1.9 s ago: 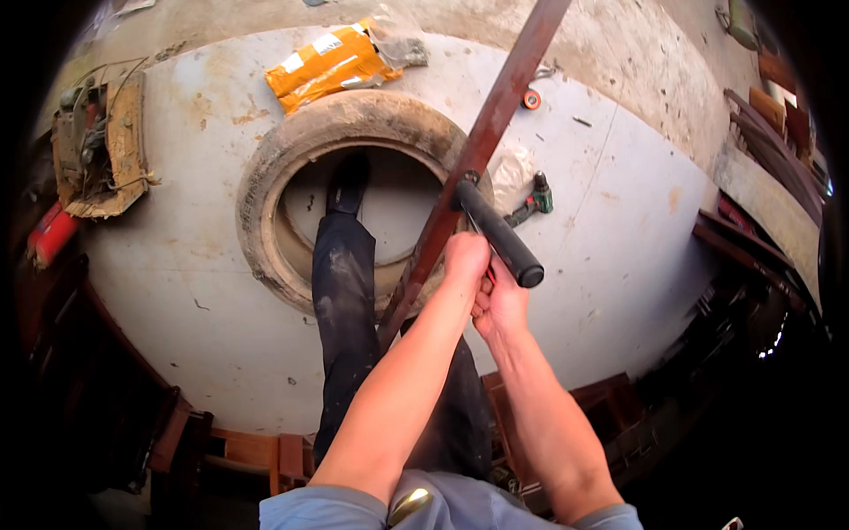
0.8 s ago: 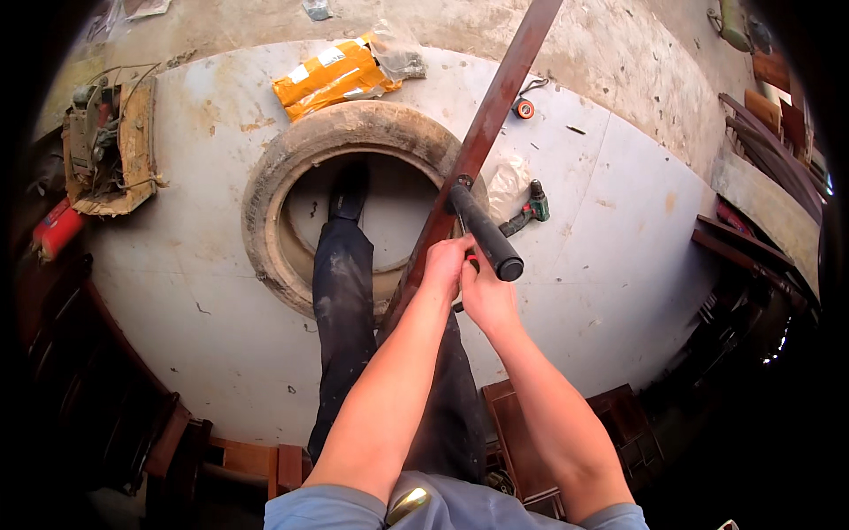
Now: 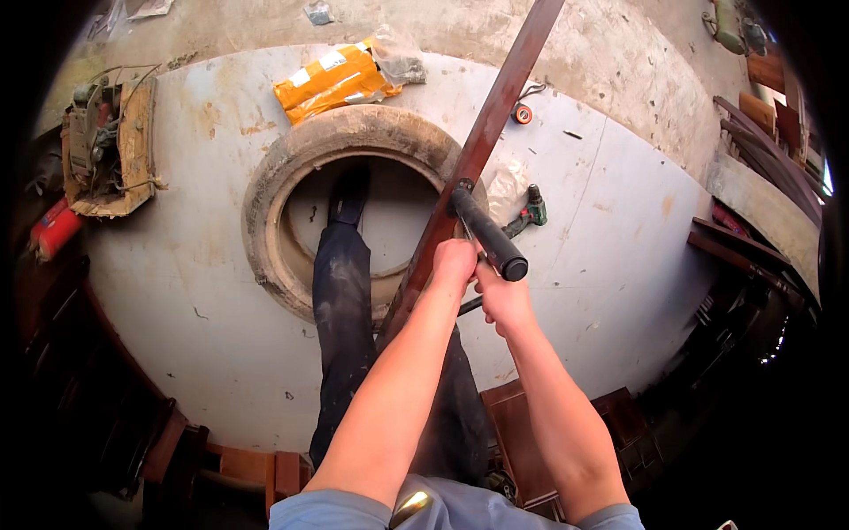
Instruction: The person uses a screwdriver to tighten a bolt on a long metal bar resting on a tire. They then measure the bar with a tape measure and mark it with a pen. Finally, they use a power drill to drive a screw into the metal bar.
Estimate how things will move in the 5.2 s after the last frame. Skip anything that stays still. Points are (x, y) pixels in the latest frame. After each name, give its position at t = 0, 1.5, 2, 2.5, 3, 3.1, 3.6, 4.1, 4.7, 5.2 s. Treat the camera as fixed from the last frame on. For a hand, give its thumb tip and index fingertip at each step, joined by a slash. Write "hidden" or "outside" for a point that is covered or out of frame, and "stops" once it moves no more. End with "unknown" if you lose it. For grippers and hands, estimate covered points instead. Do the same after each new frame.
red and black screwdriver: (478, 252) hidden hidden hidden hidden hidden (486, 288) (517, 298) (525, 294) (499, 327)
left hand: (478, 238)/(480, 254) (469, 238)/(482, 239) (461, 236)/(475, 240) (464, 238)/(477, 242) (452, 237)/(464, 244) (445, 235)/(454, 242) (440, 288)/(440, 286) (469, 145)/(462, 135) (467, 147)/(460, 147) (472, 270)/(475, 270)
right hand: (478, 266)/(480, 257) (474, 259)/(475, 258) (468, 248)/(464, 248) (465, 251)/(461, 252) (455, 251)/(455, 247) (450, 249)/(452, 242) (490, 304)/(489, 290) (524, 316)/(515, 308) (531, 315)/(525, 301) (503, 356)/(502, 339)

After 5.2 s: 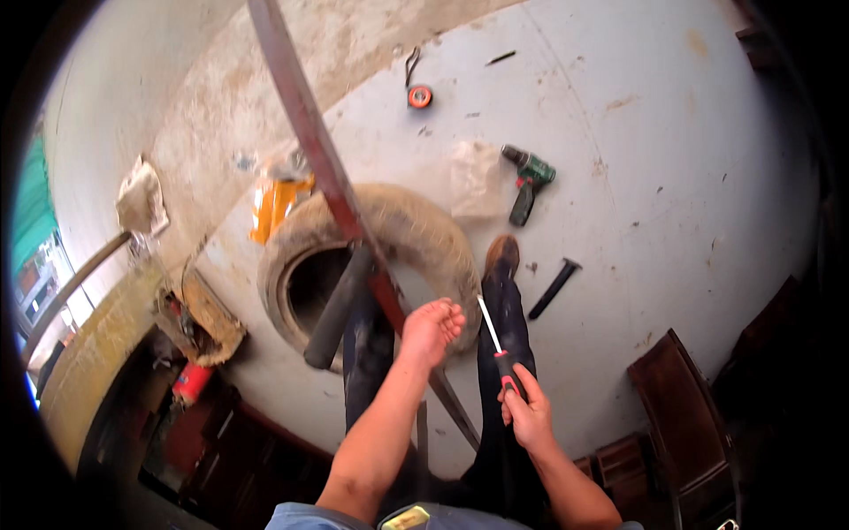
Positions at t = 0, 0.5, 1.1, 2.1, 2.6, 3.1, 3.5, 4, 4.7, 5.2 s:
red and black screwdriver: (501, 355) (432, 394) (408, 395) (396, 387) (391, 382) (389, 378) (407, 351) (405, 322) (388, 317) (375, 317)
small metal screw: hidden (392, 344) (371, 347) (358, 334) (357, 331) (365, 328) (383, 298) (389, 270) hidden hidden
left hand: (446, 304)/(451, 301) (383, 337)/(390, 337) (365, 342)/(371, 344) (355, 330)/(361, 336) (353, 326)/(358, 332) (360, 320)/(368, 325) (377, 290)/(386, 296) (388, 267)/(394, 269) stops
right hand: (509, 391)/(516, 365) (449, 422)/(452, 397) (421, 425)/(428, 403) (406, 418)/(418, 392) (402, 415)/(414, 391) (397, 412)/(409, 386) (410, 382)/(428, 358) (406, 351)/(426, 333) (400, 336)/(400, 333) (392, 332)/(383, 347)

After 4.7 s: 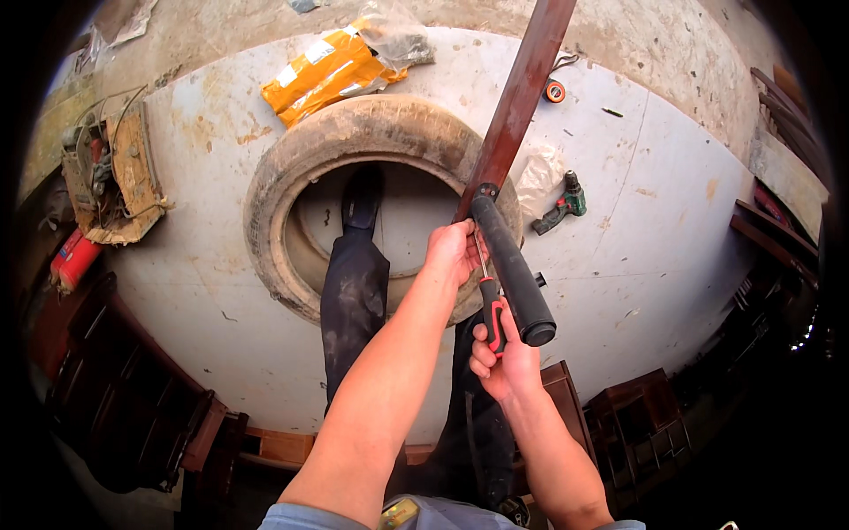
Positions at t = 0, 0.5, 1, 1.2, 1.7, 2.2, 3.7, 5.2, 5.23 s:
left hand: (472, 221)/(480, 225) (475, 228)/(483, 227) (477, 228)/(484, 226) (475, 228)/(481, 226) (481, 234)/(488, 228) (486, 249)/(496, 245) (489, 242)/(497, 246) (480, 241)/(490, 245) (479, 242)/(488, 246)
right hand: (508, 309)/(490, 303) (508, 304)/(492, 316) (491, 328)/(483, 326) (488, 326)/(484, 327) (483, 325)/(489, 311) (499, 313)/(489, 315) (495, 299)/(490, 313) (477, 314)/(496, 301) (474, 312)/(492, 302)

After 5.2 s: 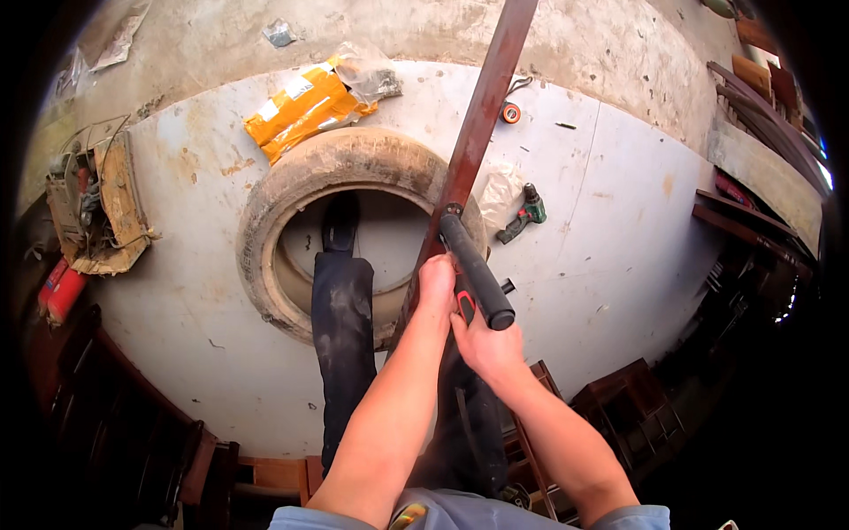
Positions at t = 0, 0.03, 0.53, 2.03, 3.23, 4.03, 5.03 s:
right hand: (457, 316)/(472, 304) (455, 314)/(469, 305) (473, 311)/(477, 318) (455, 313)/(474, 287) (478, 303)/(467, 311) (473, 318)/(481, 314) (474, 297)/(460, 312)

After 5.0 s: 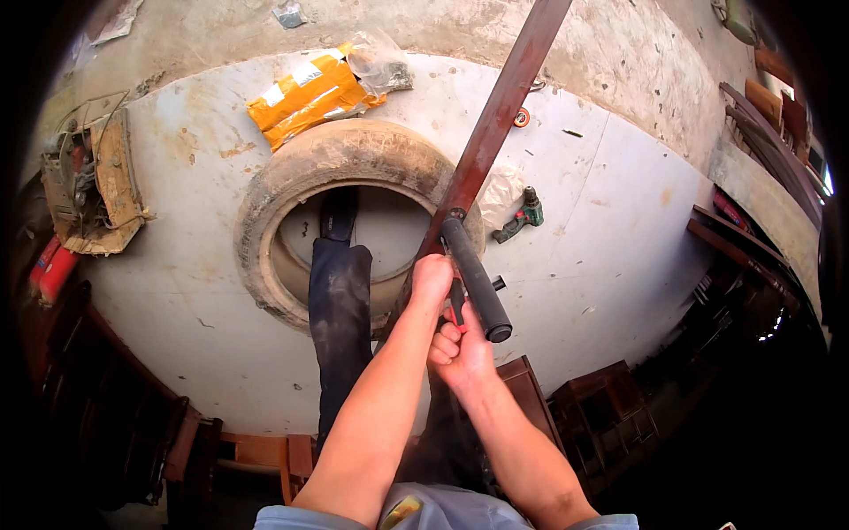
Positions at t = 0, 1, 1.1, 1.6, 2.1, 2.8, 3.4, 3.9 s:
right hand: (466, 303)/(452, 316) (476, 306)/(467, 314) (475, 306)/(468, 316) (470, 302)/(457, 316) (469, 311)/(461, 317) (463, 313)/(459, 322) (458, 315)/(459, 323) (475, 303)/(468, 309)

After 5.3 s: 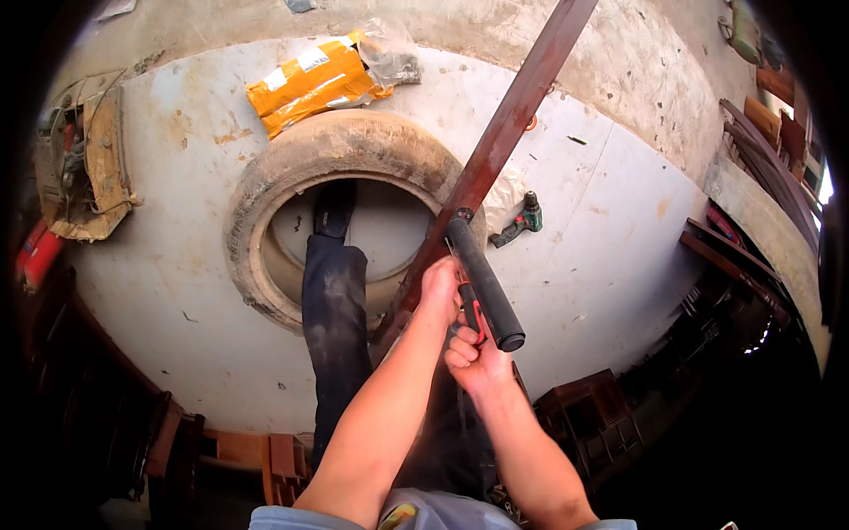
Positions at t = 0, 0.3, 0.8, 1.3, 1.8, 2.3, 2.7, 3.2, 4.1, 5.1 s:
right hand: (484, 307)/(469, 318) (455, 322)/(473, 302) (484, 298)/(468, 308) (466, 302)/(460, 316) (454, 314)/(466, 304) (479, 302)/(466, 311) (448, 315)/(464, 297) (481, 302)/(467, 317) (474, 301)/(457, 307) (460, 300)/(464, 298)

